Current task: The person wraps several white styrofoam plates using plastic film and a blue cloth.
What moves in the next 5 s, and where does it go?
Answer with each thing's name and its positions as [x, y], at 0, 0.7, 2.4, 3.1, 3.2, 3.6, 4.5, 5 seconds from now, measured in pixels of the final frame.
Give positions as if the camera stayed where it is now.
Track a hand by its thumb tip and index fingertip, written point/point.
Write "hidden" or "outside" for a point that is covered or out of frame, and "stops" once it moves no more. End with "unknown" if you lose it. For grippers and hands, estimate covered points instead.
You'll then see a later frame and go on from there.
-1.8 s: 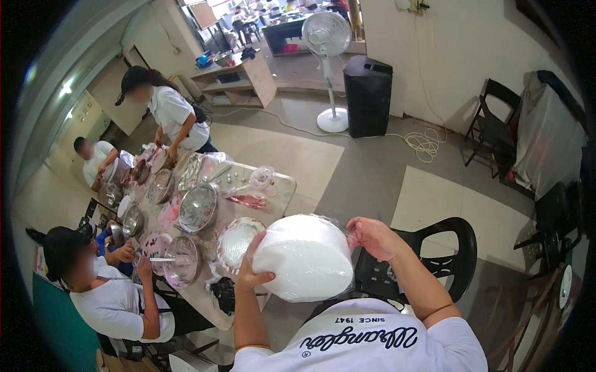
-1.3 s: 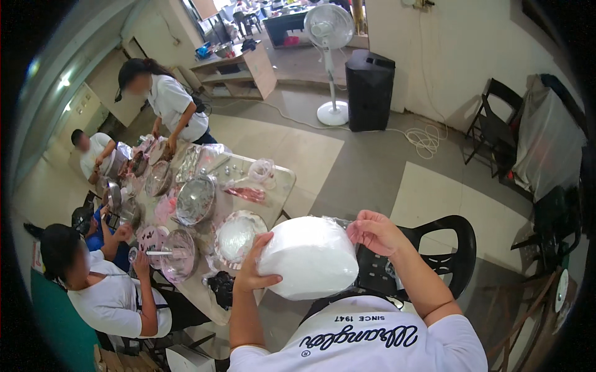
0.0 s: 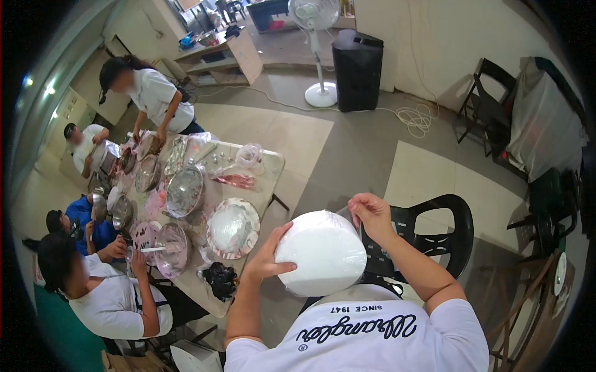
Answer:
round white styrofoam disc in plastic film: [320, 253] [330, 255] [340, 239] [354, 217] [357, 215] [367, 221] [368, 246] [369, 252]
left hand: [295, 271]/[292, 226] [293, 262]/[296, 226] [310, 250]/[307, 224] [334, 230]/[313, 208] [336, 229]/[317, 205] [343, 237]/[328, 210] [360, 204]/[364, 204] [365, 230]/[368, 222]
right hand: [351, 205]/[349, 204] [341, 205]/[334, 201] [373, 205]/[371, 202] [403, 202]/[395, 192] [406, 198]/[394, 189] [410, 197]/[387, 201] [398, 237]/[398, 215] [392, 255]/[397, 221]

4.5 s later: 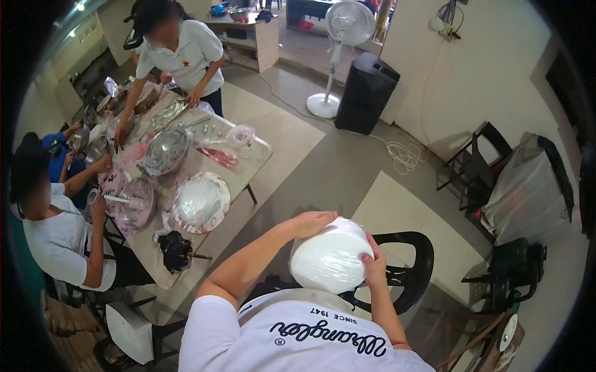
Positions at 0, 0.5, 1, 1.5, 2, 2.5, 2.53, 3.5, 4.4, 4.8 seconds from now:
round white styrofoam disc in plastic film: [332, 256] [332, 262] [335, 269] [342, 262] [336, 265] [335, 265] [334, 265] [353, 276] [357, 282] [356, 285]
left hand: [336, 213]/[339, 216] [335, 239]/[338, 232] [343, 237]/[340, 241] [354, 224]/[349, 230] [321, 222]/[339, 231] [334, 222]/[334, 238] [337, 225]/[333, 239] [349, 248]/[346, 238] [345, 254]/[354, 242] [342, 251]/[348, 252]
right hand: [362, 255]/[367, 235] [354, 270]/[365, 240] [356, 289]/[368, 253] [379, 275]/[379, 245] [375, 255]/[364, 248] [373, 255]/[361, 251] [374, 255]/[360, 251] [374, 243]/[362, 241] [383, 253]/[372, 252] [380, 255]/[370, 255]

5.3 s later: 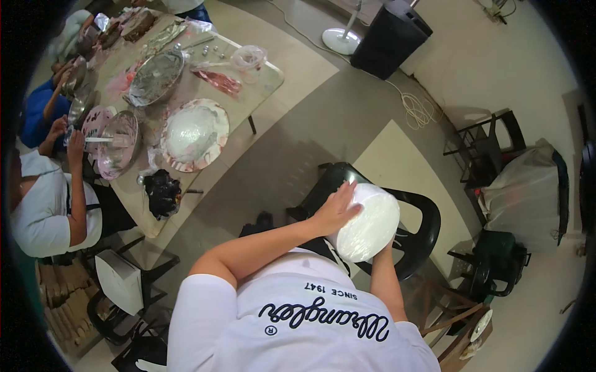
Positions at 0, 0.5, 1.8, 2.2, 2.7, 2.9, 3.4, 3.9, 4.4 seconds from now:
round white styrofoam disc in plastic film: [365, 222] [361, 230] [336, 200] [323, 213] [313, 214] [318, 210] [323, 212] [331, 204] [332, 202]
roll of clear plastic film: [361, 204] [361, 204] [361, 204] [361, 204] [361, 204] [361, 204] [366, 210] [375, 214] [371, 213]
left hand: [357, 201]/[351, 182] [346, 186]/[353, 203] [303, 182]/[317, 185] [302, 199]/[306, 207] [310, 219]/[302, 209] [314, 227]/[300, 199] [311, 213]/[301, 198] [324, 208]/[317, 196] [339, 207]/[338, 211]
right hand: [391, 214]/[379, 204] [397, 217]/[380, 204] [381, 198]/[360, 192] [360, 203]/[344, 200] [329, 207]/[326, 210] [332, 207]/[329, 211] [349, 225]/[360, 224] [360, 232]/[365, 226] [364, 236]/[361, 226]

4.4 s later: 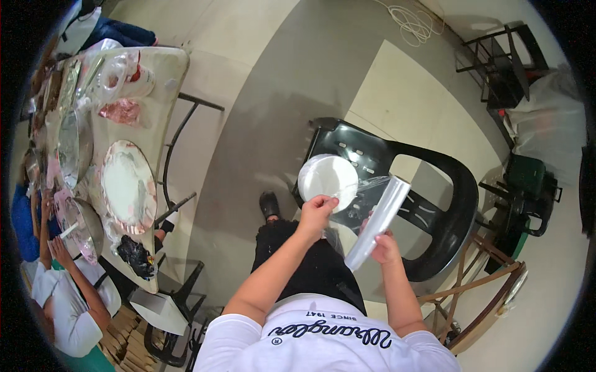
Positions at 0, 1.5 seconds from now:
roll of clear plastic film: [377, 223] [402, 229]
left hand: [336, 199]/[335, 204] [368, 237]/[361, 216]

